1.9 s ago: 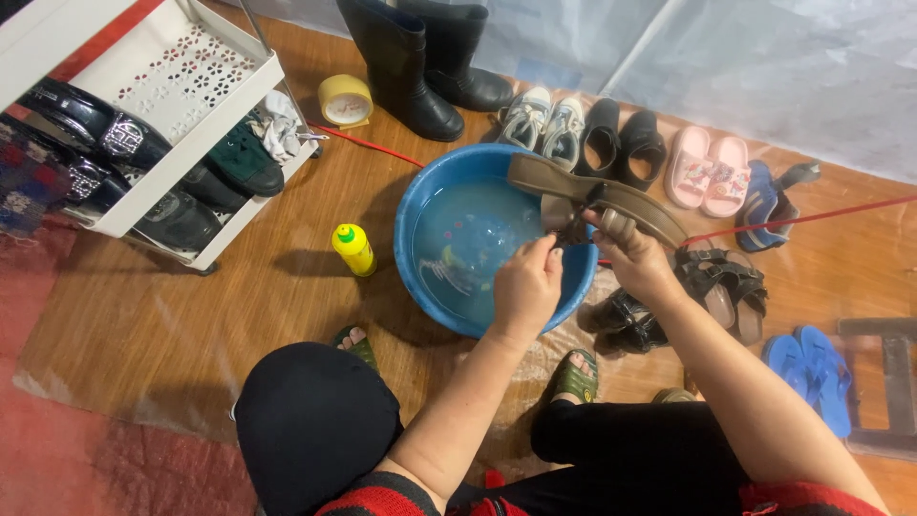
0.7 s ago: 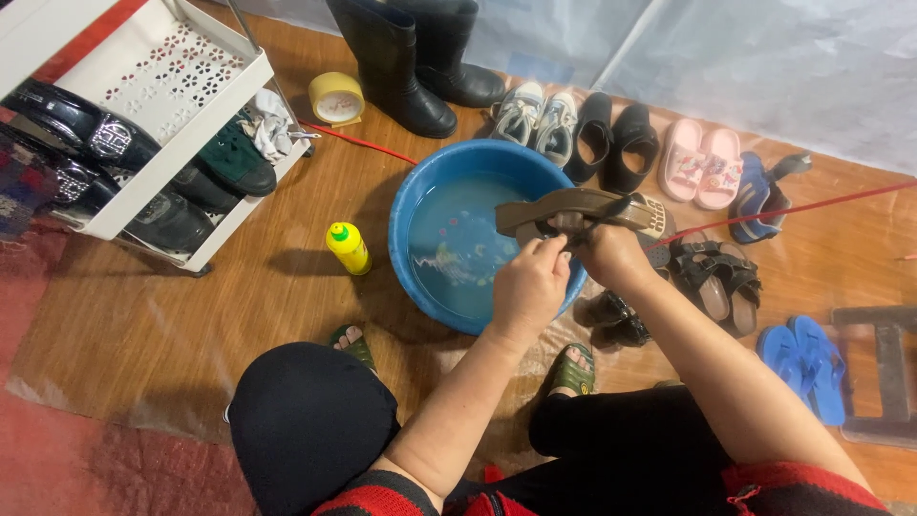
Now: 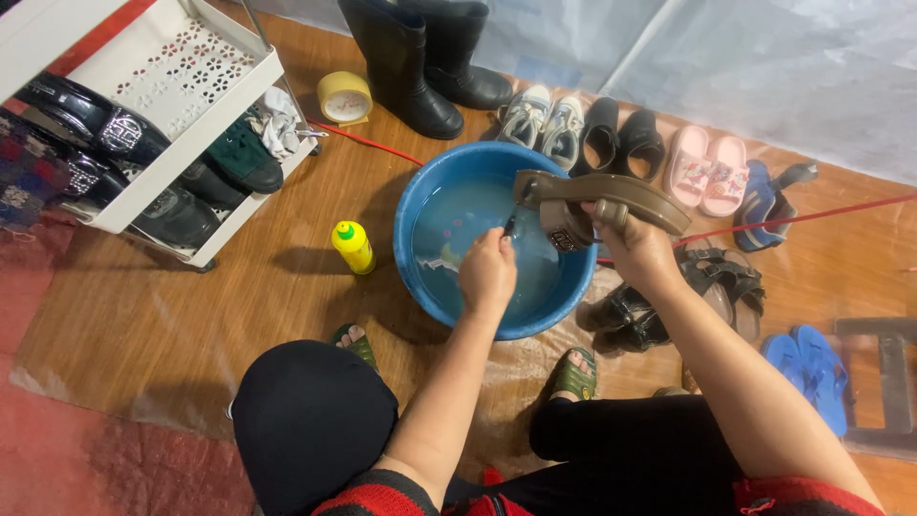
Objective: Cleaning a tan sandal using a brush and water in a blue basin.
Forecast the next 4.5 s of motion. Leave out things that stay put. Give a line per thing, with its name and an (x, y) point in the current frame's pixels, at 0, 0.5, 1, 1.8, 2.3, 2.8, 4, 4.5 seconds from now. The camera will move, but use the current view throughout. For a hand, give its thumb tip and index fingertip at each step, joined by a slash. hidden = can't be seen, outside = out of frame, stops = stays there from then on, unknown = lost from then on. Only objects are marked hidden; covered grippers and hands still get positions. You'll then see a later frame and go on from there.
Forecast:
black brush: (514, 215) (513, 208) (490, 211) (555, 213) (486, 203) (501, 209) (507, 209) (551, 212)
left hand: (510, 241)/(506, 233) (504, 235)/(501, 228) (484, 237)/(488, 237) (539, 242)/(539, 234) (482, 228)/(483, 227) (498, 230)/(497, 226) (500, 235)/(496, 230) (532, 242)/(529, 234)

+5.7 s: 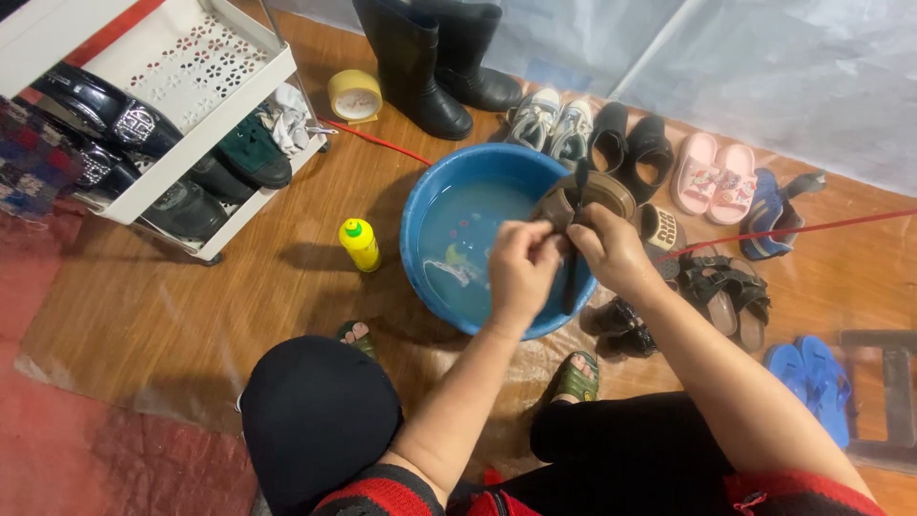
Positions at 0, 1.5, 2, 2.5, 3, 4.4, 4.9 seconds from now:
tan sandal: (587, 204) (533, 224) (532, 223) (530, 214) (568, 188) (541, 192) (529, 203)
black brush: (575, 229) (542, 227) (551, 213) (588, 218) (574, 197) (573, 201) (550, 210)
left hand: (554, 241)/(549, 230) (539, 260)/(539, 246) (537, 253)/(530, 246) (536, 251)/(527, 243) (549, 253)/(543, 230) (550, 251)/(547, 216) (542, 236)/(540, 226)
right hand: (570, 226)/(573, 234) (568, 233)/(574, 222) (577, 226)/(579, 215) (559, 209)/(568, 210) (556, 223)/(582, 196) (590, 216)/(590, 202) (572, 227)/(570, 212)

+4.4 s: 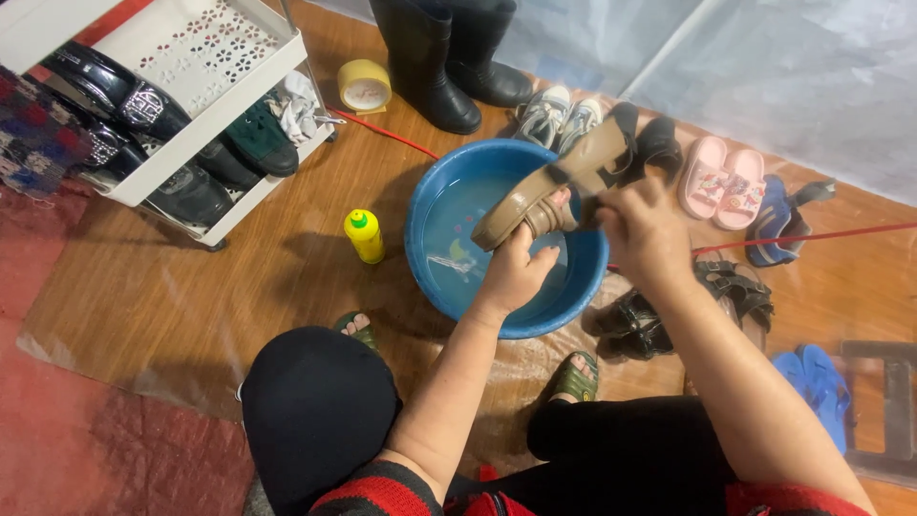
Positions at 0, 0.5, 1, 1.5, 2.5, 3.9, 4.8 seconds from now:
tan sandal: (553, 186) (541, 196) (526, 189) (519, 193) (517, 192) (515, 197) (471, 189)
black brush: (585, 196) (561, 205) (527, 217) (566, 197) (606, 172) (523, 211) (529, 273)
left hand: (560, 246)/(558, 211) (553, 230)/(551, 220) (534, 226)/(539, 209) (523, 222)/(533, 216) (511, 222)/(520, 222) (518, 238)/(525, 227) (482, 218)/(489, 220)
right hand: (601, 213)/(601, 198) (582, 223)/(581, 207) (553, 233)/(548, 221) (589, 217)/(588, 207) (619, 202)/(619, 190) (548, 227)/(545, 220) (567, 272)/(557, 272)

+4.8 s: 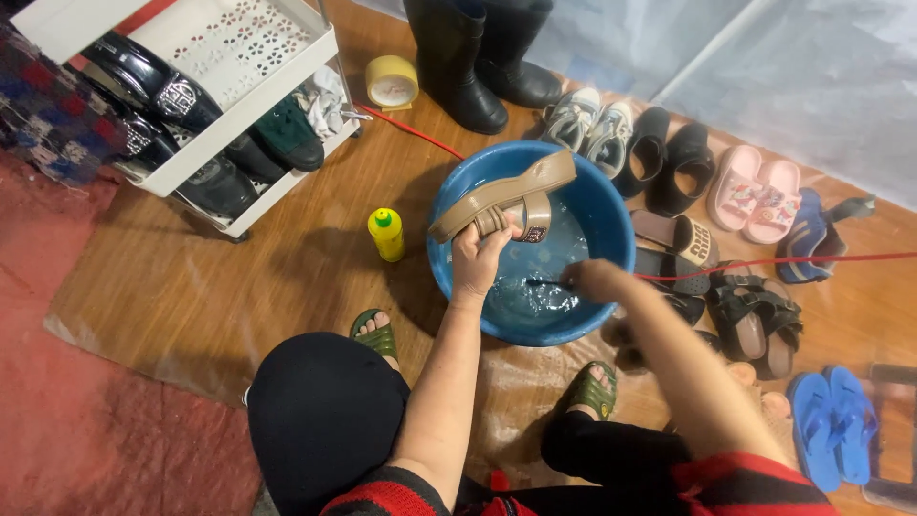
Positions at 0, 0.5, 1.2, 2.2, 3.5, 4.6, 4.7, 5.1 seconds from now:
tan sandal: (503, 199) (542, 209) (550, 210) (545, 204) (552, 212) stops
black brush: (553, 284) (566, 237) (573, 228) (618, 197) (643, 232) (645, 215) (644, 216) (639, 220)
left hand: (513, 228)/(519, 231) (558, 240)/(564, 232) (552, 233)/(562, 239) (502, 217)/(528, 233) (489, 230)/(513, 243) stops
right hand: (593, 284)/(581, 284) (599, 266)/(580, 241) (602, 256)/(588, 233) (639, 233)/(630, 209) (647, 236)/(642, 220) (656, 240)/(654, 223) (650, 239)/(648, 224) (644, 237)/(640, 224)

